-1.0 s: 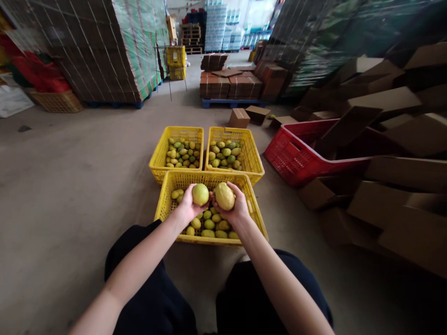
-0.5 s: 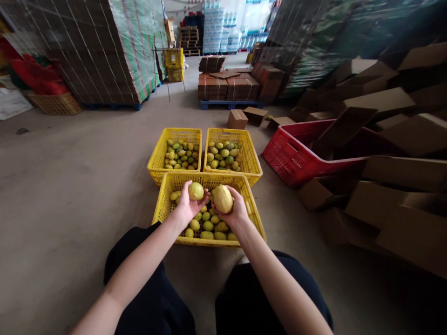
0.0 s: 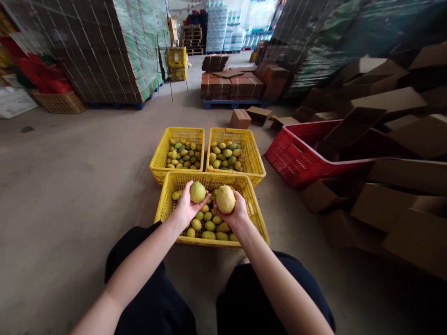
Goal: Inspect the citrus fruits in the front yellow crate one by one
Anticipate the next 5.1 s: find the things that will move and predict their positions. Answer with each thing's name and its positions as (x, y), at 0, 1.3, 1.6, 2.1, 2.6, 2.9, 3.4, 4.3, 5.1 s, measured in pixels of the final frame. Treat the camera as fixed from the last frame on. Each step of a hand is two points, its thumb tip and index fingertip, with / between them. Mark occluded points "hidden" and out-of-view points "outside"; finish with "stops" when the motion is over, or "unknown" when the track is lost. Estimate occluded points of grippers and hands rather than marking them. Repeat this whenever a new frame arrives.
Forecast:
green citrus fruit: (198, 193) (199, 189) (199, 186) (199, 185) (202, 182) (205, 185) (205, 185) (195, 182) (196, 188)
large yellow citrus fruit: hidden (220, 199) (219, 193) (217, 194) (226, 184) (225, 186) (225, 186) (218, 187) (220, 199)
left hand: (193, 181)/(197, 184) (197, 179)/(204, 177) (193, 181)/(206, 179) (192, 181)/(206, 180) (210, 190)/(201, 173) (210, 190)/(207, 175) (211, 191)/(208, 175) (191, 173)/(200, 172) (194, 178)/(206, 184)

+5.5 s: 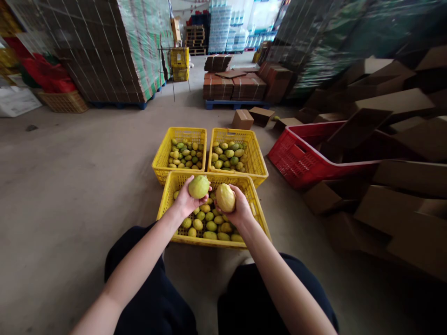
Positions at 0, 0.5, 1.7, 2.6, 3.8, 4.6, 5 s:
green citrus fruit: (199, 187) (198, 186) (185, 191) (195, 193) (190, 192) (199, 187) (197, 187)
left hand: (195, 175)/(208, 182) (194, 171)/(203, 175) (183, 183)/(192, 182) (191, 184)/(197, 185) (187, 188)/(196, 183) (207, 196)/(199, 178) (208, 194)/(201, 177)
right hand: (228, 186)/(223, 189) (225, 186)/(220, 188) (224, 178)/(224, 182) (224, 187)/(219, 190) (226, 188)/(219, 192) (212, 195)/(225, 180) (212, 194)/(223, 180)

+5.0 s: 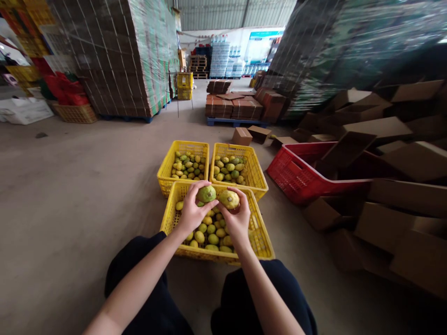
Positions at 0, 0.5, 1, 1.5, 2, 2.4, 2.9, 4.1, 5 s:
large yellow citrus fruit: (229, 199) (229, 199) (229, 200) (228, 199) (228, 200) (228, 199) (222, 204) (227, 209) (223, 207)
left hand: (216, 201)/(210, 185) (216, 201)/(211, 185) (216, 200)/(210, 185) (216, 200)/(209, 185) (215, 198)/(207, 184) (214, 197)/(205, 183) (199, 184)/(203, 189) (196, 190)/(208, 193) (200, 187)/(205, 192)
right hand: (219, 202)/(229, 189) (218, 201)/(229, 190) (219, 201)/(229, 190) (217, 201)/(228, 190) (218, 201)/(228, 190) (218, 201)/(228, 191) (227, 195)/(224, 193) (230, 198)/(224, 199) (227, 198)/(220, 199)

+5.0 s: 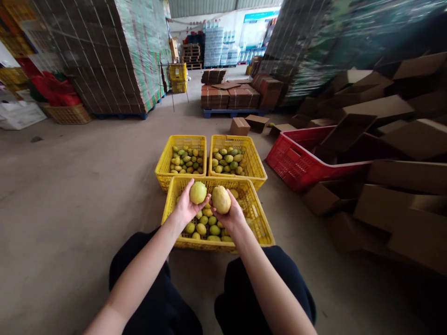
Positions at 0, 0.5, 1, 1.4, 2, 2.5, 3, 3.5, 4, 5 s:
green citrus fruit: (198, 193) (198, 192) (195, 194) (196, 192) (197, 201) (201, 205) (201, 203) (200, 203) (200, 202) (190, 190)
large yellow citrus fruit: (221, 199) (222, 200) (221, 201) (221, 200) (221, 207) (220, 210) (219, 208) (219, 208) (218, 208) (227, 196)
left hand: (196, 181)/(202, 186) (194, 184)/(203, 183) (194, 184)/(202, 184) (192, 185)/(199, 181) (195, 184)/(204, 194) (199, 188)/(207, 197) (196, 185)/(207, 195) (196, 185)/(206, 194) (196, 184)/(205, 192) (187, 182)/(195, 177)
right hand: (225, 190)/(218, 191) (226, 187)/(219, 191) (223, 187)/(218, 191) (229, 190)/(220, 190) (225, 189)/(220, 197) (222, 194)/(218, 200) (222, 194)/(216, 198) (222, 193)/(216, 198) (221, 194)/(217, 197) (232, 187)/(224, 183)

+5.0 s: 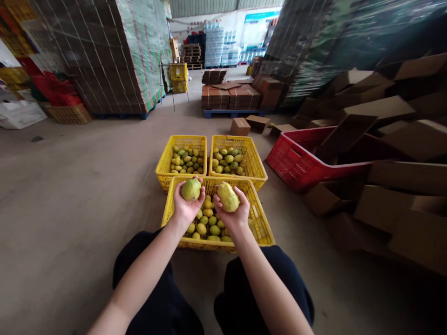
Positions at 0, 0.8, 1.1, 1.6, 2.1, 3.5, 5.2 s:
green citrus fruit: (191, 190) (199, 190) (199, 190) (199, 192) (212, 296) hidden hidden
large yellow citrus fruit: (228, 196) (221, 194) (220, 194) (225, 195) (255, 197) (240, 158) (240, 158)
left hand: (187, 181)/(195, 177) (193, 182)/(198, 177) (193, 182)/(197, 177) (195, 183)/(199, 177) (229, 286)/(228, 276) (178, 192)/(183, 190) (204, 212)/(207, 209)
right hand: (233, 187)/(225, 183) (231, 185)/(226, 179) (229, 185)/(225, 179) (233, 186)/(228, 178) (267, 192)/(260, 183) (250, 180)/(250, 179) unknown

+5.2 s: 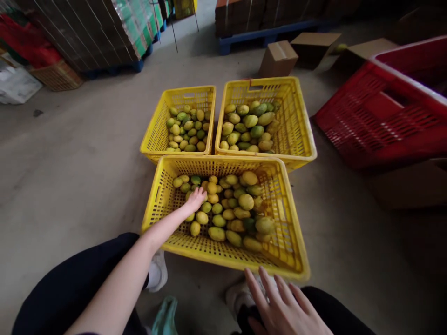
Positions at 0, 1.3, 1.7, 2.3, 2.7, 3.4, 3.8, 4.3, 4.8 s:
green citrus fruit: hidden (245, 312) (241, 280) (235, 224) (231, 218) (201, 211) (203, 220) (188, 239) (199, 230)
rough pale yellow citrus fruit: hidden hidden (185, 213) (165, 194) (172, 203) (153, 206) (155, 224) (137, 224) (168, 211)
left hand: (205, 199)/(209, 195) (200, 208)/(195, 205) (195, 219)/(191, 209) (145, 209)/(174, 179) (161, 230)/(175, 182) (154, 222)/(157, 195) (173, 254)/(167, 202) (157, 252)/(145, 200) (159, 190)/(177, 205)

